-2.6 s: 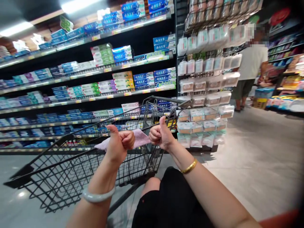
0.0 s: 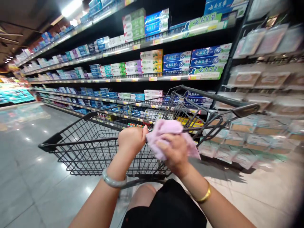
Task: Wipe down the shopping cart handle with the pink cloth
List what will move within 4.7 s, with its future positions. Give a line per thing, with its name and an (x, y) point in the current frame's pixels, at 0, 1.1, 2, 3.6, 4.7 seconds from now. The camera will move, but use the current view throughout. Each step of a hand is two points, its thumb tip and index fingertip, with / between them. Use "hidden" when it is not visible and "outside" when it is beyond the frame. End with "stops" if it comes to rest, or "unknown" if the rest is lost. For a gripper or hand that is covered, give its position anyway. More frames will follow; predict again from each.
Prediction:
pink cloth: (167, 136) (159, 152) (170, 139) (196, 133) (211, 131)
black wire shopping cart: (135, 139) (127, 146) (129, 149) (125, 150) (126, 148)
left hand: (146, 127)/(140, 136) (148, 129)/(145, 133) (148, 128)/(144, 133) (147, 128)/(141, 133) (182, 124)/(173, 127)
right hand: (165, 147)/(160, 144) (161, 160)/(154, 158) (171, 140)/(168, 136) (194, 145)/(193, 139) (211, 138)/(212, 127)

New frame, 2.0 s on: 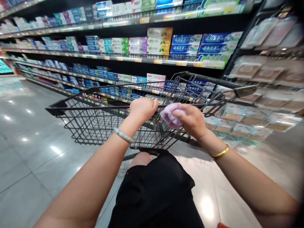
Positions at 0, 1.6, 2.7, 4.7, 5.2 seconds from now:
pink cloth: (172, 116) (197, 112) (213, 109) hidden (186, 122)
left hand: (156, 99)/(149, 107) (156, 99)/(147, 106) (187, 98)/(177, 104) (188, 97)/(177, 103) (190, 98)/(179, 101)
right hand: (177, 110)/(174, 108) (196, 117)/(195, 112) (211, 112)/(214, 101) unknown

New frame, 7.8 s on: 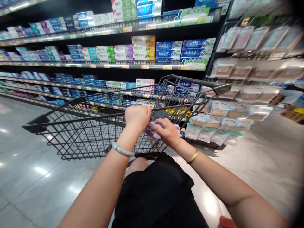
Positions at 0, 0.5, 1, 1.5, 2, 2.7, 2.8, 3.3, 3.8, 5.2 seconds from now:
pink cloth: (154, 130) (153, 136) (150, 131) (139, 134) (137, 135) (134, 151) (134, 148) (139, 154) (143, 148) (161, 144)
left hand: (150, 106)/(144, 113) (150, 106)/(145, 113) (147, 107)/(142, 113) (130, 111)/(128, 117) stops
right hand: (154, 131)/(150, 128) (151, 135)/(148, 134) (148, 127)/(144, 123) (140, 130)/(135, 128) (135, 134)/(130, 130) (133, 151)/(130, 149) (134, 149)/(131, 146) (139, 154)/(135, 152) (145, 149)/(142, 146) (165, 143)/(161, 140)

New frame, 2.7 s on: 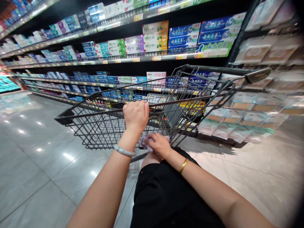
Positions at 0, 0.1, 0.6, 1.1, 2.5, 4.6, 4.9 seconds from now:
pink cloth: (148, 142) (149, 140) (153, 146) (158, 141) (177, 137) (158, 130) (147, 128)
left hand: (148, 103)/(145, 108) (148, 103)/(145, 108) (148, 103)/(145, 108) (148, 103)/(145, 108) (147, 103)/(144, 109) (147, 103)/(145, 110) (131, 105)/(132, 111)
right hand: (148, 143)/(145, 141) (149, 141)/(146, 138) (153, 146)/(149, 143) (160, 142)/(156, 139) (181, 136)/(177, 133) (136, 131)/(134, 130) (135, 127)/(134, 126)

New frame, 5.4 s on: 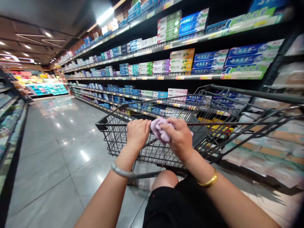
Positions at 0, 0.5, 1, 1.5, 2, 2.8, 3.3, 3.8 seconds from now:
pink cloth: (161, 130) (159, 134) (161, 136) (162, 133) (151, 134) (153, 134) (153, 141) (158, 138)
black wire shopping cart: (173, 132) (173, 133) (172, 133) (167, 132) (162, 130) (155, 132) (148, 134) (142, 136)
left hand: (150, 122)/(147, 128) (149, 124)/(148, 129) (149, 125)/(146, 131) (147, 126)/(143, 133) (140, 125)/(137, 132) (142, 127)/(139, 133) (143, 130)/(139, 136) (144, 135)/(139, 142)
right hand: (161, 131)/(158, 127) (158, 136)/(154, 134) (161, 137)/(157, 134) (164, 135)/(161, 131) (150, 136)/(147, 133) (153, 133)/(149, 130) (154, 141)/(150, 139) (158, 141)/(155, 137)

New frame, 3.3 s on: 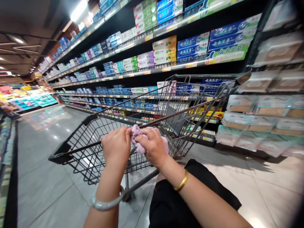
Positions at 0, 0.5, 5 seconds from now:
pink cloth: (140, 138) (144, 135) (158, 124)
black wire shopping cart: (135, 132) (128, 136) (122, 131)
left hand: (129, 129)/(128, 136) (130, 134)/(126, 142) (150, 114)/(148, 117)
right hand: (140, 138)/(136, 137) (144, 138)/(141, 134) (160, 117)/(161, 115)

